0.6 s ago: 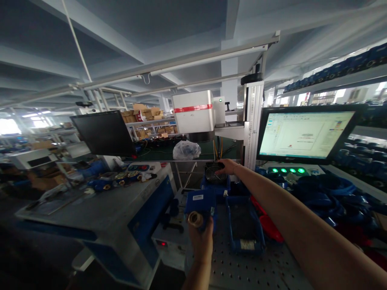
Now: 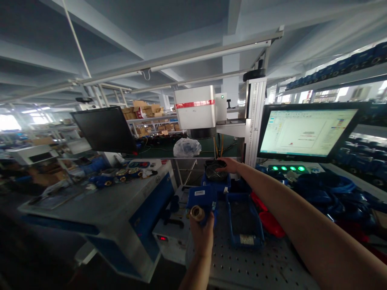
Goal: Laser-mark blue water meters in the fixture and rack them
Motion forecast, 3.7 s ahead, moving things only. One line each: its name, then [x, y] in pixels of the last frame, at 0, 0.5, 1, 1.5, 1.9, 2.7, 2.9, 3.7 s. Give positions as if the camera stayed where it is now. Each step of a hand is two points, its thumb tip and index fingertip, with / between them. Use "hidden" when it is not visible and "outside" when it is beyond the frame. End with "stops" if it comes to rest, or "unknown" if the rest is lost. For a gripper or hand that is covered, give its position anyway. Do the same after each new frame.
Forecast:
blue water meter with brass fitting: [201, 204] [201, 204] [201, 203] [204, 200] [204, 201] [207, 199] [210, 195] [214, 190]
left hand: [208, 211]/[199, 207] [209, 211]/[199, 207] [208, 211]/[199, 206] [209, 211]/[199, 206] [209, 212]/[200, 206] [211, 210]/[199, 203] [213, 207]/[200, 200] [217, 200]/[205, 194]
right hand: [217, 171]/[215, 163] [217, 171]/[215, 163] [217, 166]/[221, 153] [218, 189]/[217, 185] [215, 189]/[217, 186] [243, 212]/[244, 201] [236, 239]/[240, 221] [234, 238]/[235, 228]

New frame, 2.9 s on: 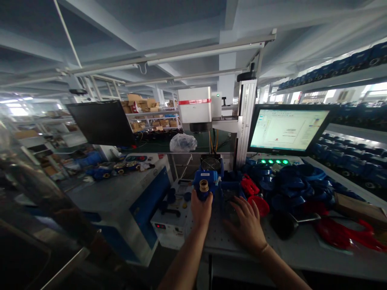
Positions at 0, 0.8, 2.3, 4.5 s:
left hand: [208, 192]/[196, 188] [211, 187]/[201, 183] [213, 189]/[203, 184] unknown
right hand: [226, 217]/[230, 202] [225, 217]/[226, 209] [232, 282]/outside [219, 216]/[219, 202]

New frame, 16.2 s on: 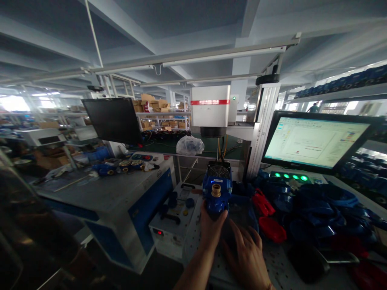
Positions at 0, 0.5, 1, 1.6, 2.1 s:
left hand: [225, 210]/[206, 199] [208, 225]/[195, 212] [193, 248]/[179, 231] outside outside
right hand: [225, 240]/[229, 222] [227, 240]/[232, 223] outside/[248, 282] outside outside

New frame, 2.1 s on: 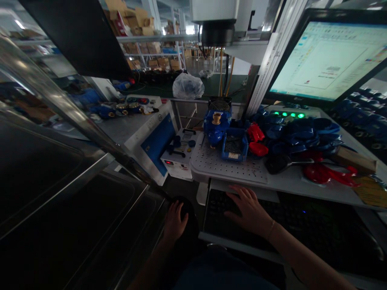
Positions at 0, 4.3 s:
black handheld barcode scanner: [279, 164] outside
right hand: [226, 212]/[227, 194] outside

